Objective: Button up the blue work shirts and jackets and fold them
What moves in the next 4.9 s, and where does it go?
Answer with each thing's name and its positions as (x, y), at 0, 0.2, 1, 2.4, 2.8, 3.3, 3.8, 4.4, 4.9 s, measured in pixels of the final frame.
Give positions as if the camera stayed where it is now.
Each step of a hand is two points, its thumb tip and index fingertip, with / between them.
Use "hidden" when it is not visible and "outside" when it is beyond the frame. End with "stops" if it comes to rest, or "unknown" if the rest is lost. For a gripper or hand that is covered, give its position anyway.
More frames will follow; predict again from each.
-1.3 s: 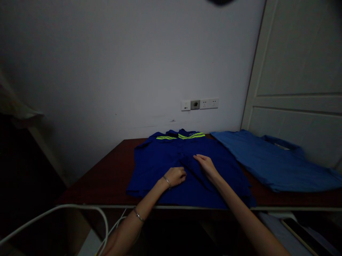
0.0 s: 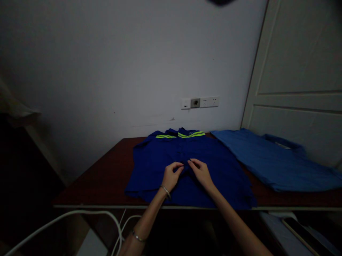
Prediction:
right hand: (189, 161)/(186, 161) (189, 162)/(186, 163) (188, 165)/(184, 166) (190, 167)/(186, 168) (188, 168)/(186, 170) stops

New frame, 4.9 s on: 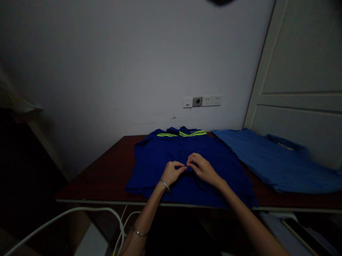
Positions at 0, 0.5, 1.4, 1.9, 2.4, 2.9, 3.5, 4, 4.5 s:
left hand: (187, 167)/(187, 168) (185, 167)/(186, 166) (170, 155)/(171, 153) (135, 150)/(134, 151) unknown
right hand: (189, 164)/(188, 166) (189, 166)/(187, 166) (192, 166)/(189, 166) (187, 189)/(184, 178) (190, 195)/(185, 188) (195, 193)/(190, 188) (178, 173)/(177, 174) (165, 167)/(159, 163) (134, 174)/(128, 174)

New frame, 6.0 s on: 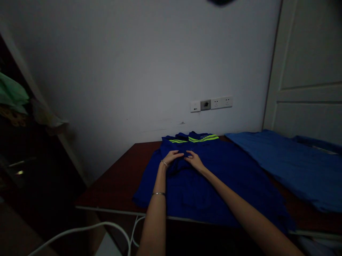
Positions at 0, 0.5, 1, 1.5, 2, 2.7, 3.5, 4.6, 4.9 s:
left hand: (183, 154)/(183, 154) (180, 156)/(179, 157) (178, 155)/(179, 160) (175, 154)/(175, 157) (175, 152)/(175, 155) (179, 155)/(179, 158) (184, 161)/(182, 156) stops

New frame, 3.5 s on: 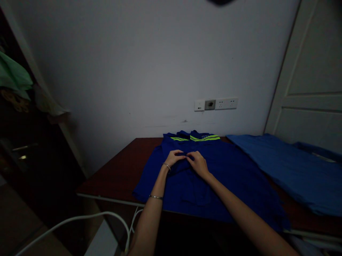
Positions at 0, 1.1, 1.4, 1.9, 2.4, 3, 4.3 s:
left hand: (186, 157)/(184, 153) (185, 157)/(185, 154) (185, 157)/(183, 155) (185, 157)/(184, 155) (184, 156)/(184, 155) (185, 155)/(184, 156) (187, 160)/(187, 160)

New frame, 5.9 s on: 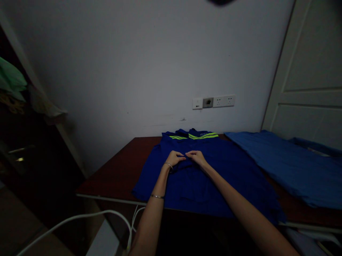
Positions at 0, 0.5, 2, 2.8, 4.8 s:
left hand: (186, 159)/(185, 157) (187, 162)/(186, 161) (186, 160)/(186, 158) (185, 158)/(186, 156) (131, 133)/(131, 133)

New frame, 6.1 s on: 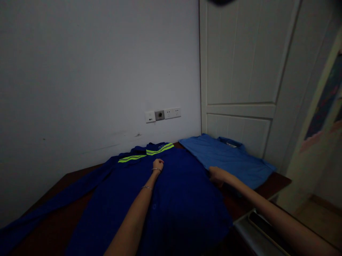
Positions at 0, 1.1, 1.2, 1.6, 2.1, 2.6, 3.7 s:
dark blue work jacket with neon stripes: (153, 189) (153, 184) (153, 184) (154, 181) (153, 180) (152, 176) (152, 180)
left hand: (161, 164)/(164, 163) (160, 164)/(164, 164) (160, 165)/(164, 164) (160, 165)/(164, 165) (161, 165)/(164, 164) (153, 155)/(157, 159) (156, 162)/(155, 158)
right hand: (211, 182)/(211, 180) (210, 139)/(211, 139) (212, 131)/(213, 131) (211, 117)/(209, 117) (202, 110)/(200, 110) (180, 166)/(176, 170) (166, 173)/(164, 158)

